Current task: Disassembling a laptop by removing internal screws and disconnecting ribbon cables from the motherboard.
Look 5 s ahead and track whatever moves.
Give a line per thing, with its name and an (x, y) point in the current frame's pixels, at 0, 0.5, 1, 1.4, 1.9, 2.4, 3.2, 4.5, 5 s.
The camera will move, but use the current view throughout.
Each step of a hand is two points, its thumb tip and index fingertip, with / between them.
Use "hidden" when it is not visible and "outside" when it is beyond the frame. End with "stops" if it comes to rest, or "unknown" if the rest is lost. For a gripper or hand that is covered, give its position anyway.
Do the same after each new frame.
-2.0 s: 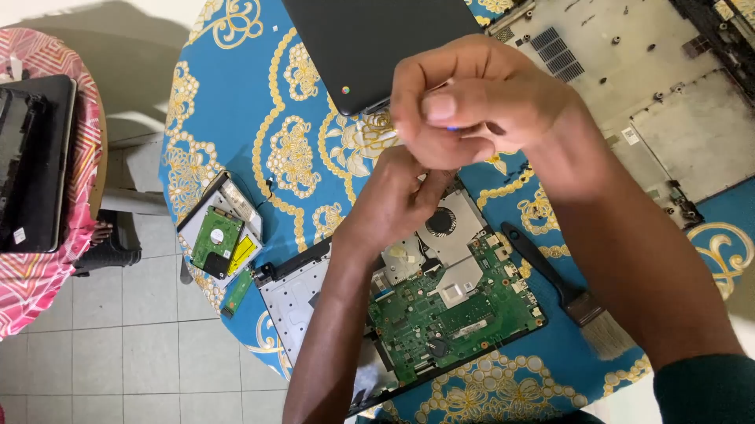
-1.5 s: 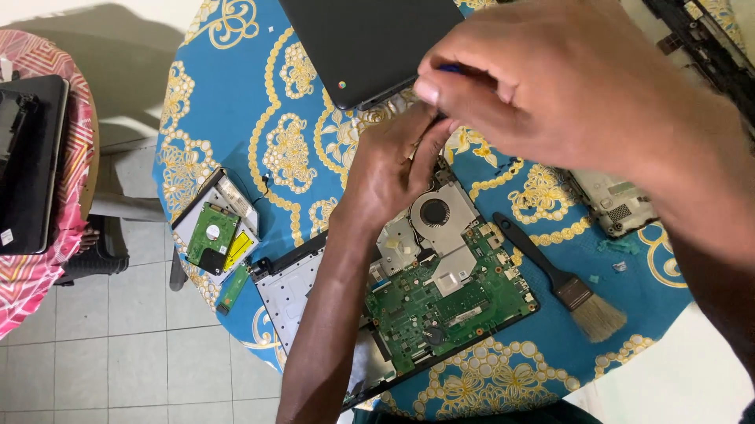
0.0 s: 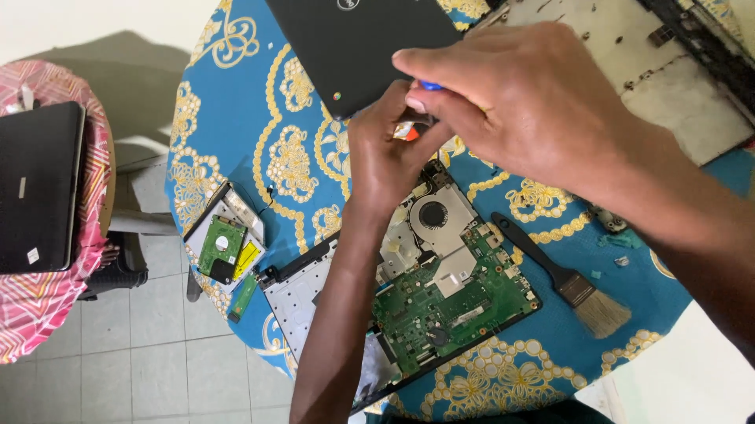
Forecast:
screwdriver with blue and black handle: (427, 97) (424, 83) (412, 89) (403, 118) hidden hidden (467, 82) (442, 108) (453, 97)
left hand: (458, 116)/(433, 111) (432, 103)/(431, 77) (436, 93)/(413, 91) (389, 22)/(405, 101) outside/(467, 41) outside/(452, 87) (481, 97)/(476, 98) (443, 153)/(454, 134) (438, 146)/(451, 145)
right hand: (418, 97)/(399, 56) (430, 93)/outside (417, 127)/(428, 109) (419, 140)/(422, 138) (444, 126)/(450, 123) (448, 137)/(434, 140) (458, 48)/(470, 22) (442, 65)/(404, 74) (429, 52)/(433, 80)

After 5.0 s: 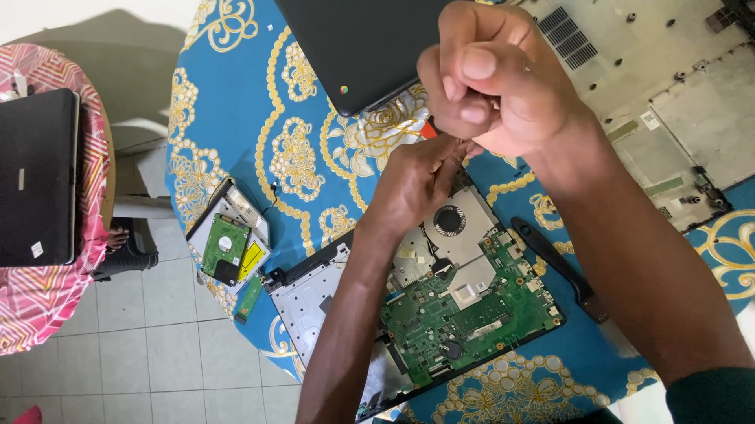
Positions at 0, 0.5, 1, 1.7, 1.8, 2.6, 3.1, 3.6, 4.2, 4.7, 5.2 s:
screwdriver with blue and black handle: (481, 104) (477, 124) (467, 122) (468, 99) (461, 92) (443, 112) (448, 100) (466, 87) (433, 104) (433, 107) (446, 116)
left hand: (459, 152)/(473, 150) (457, 165)/(450, 177) (460, 163)/(453, 171) (466, 154)/(471, 161) (464, 153)/(472, 158) (462, 150)/(470, 150) (462, 150)/(467, 157) (454, 182)/(461, 141) (444, 182)/(447, 139) (442, 181)/(445, 151) (442, 182)/(444, 149)
right hand: (462, 65)/(463, 93) (454, 76)/(434, 105) (427, 73)/(453, 132) (447, 37)/(439, 79) (465, 64)/(441, 71) (418, 53)/(414, 82) (435, 51)/(425, 61) (480, 44)/(460, 72) (437, 76)/(425, 101) (458, 51)/(423, 111) (439, 88)/(448, 146)

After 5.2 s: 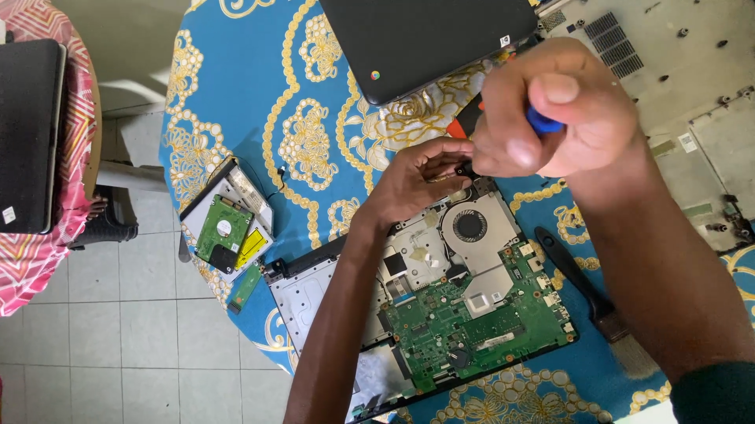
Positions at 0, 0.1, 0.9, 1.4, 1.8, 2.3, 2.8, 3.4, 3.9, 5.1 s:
screwdriver with blue and black handle: (537, 125) (541, 92) (542, 109) (591, 80) (546, 78) (492, 120) (555, 88) (545, 120) (569, 77) outside
left hand: (469, 186)/(474, 151) (470, 187)/(477, 150) (468, 185)/(476, 151) (467, 185)/(476, 152) (466, 183)/(475, 152) (467, 185)/(475, 153) (467, 184)/(477, 151) (469, 185)/(476, 151) (469, 185)/(476, 149) (470, 186)/(482, 168)
right hand: (541, 92)/(525, 157) (599, 52)/(526, 105) (592, 25)/(564, 60) (684, 18)/(612, 59) outside/(555, 55) (509, 75)/(508, 102) outside/(550, 52) (638, 53)/(519, 107) outside/(544, 94) outside/(740, 170)

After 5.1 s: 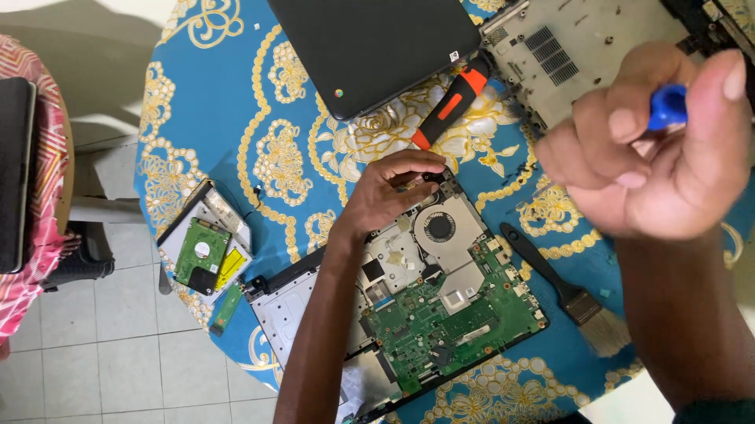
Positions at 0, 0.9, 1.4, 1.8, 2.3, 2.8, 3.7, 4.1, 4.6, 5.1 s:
screwdriver with blue and black handle: (637, 122) (633, 213) outside outside outside outside (558, 241) (643, 244) (618, 289) (611, 286)
left hand: (436, 188)/(445, 170) (448, 256)/(449, 232) (479, 265)/(456, 244) (485, 252)/(460, 216) (489, 250)/(471, 203) (489, 259)/(511, 218) (451, 320)/(487, 273) (459, 293)/(489, 251) (443, 328)/(433, 304) (443, 326)/(435, 303)
right hand: (733, 73)/(625, 142) (705, 172)/(619, 209) outside/(738, 196) outside outside outside (539, 163)/(507, 169) (737, 208)/(680, 167) (724, 333)/(670, 281) (707, 306)/(665, 279)

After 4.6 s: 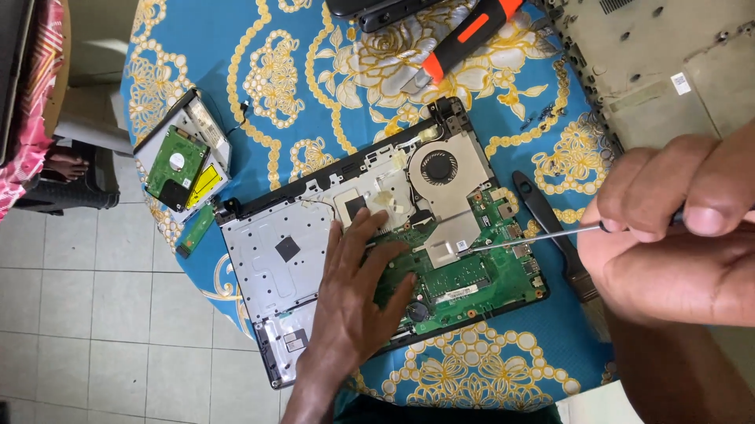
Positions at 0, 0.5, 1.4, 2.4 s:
screwdriver with blue and black handle: (631, 224) (622, 222) (565, 223) (533, 290)
right hand: outside/(705, 223) outside/(698, 221) (606, 258)/(676, 228) (607, 377)/(638, 385)

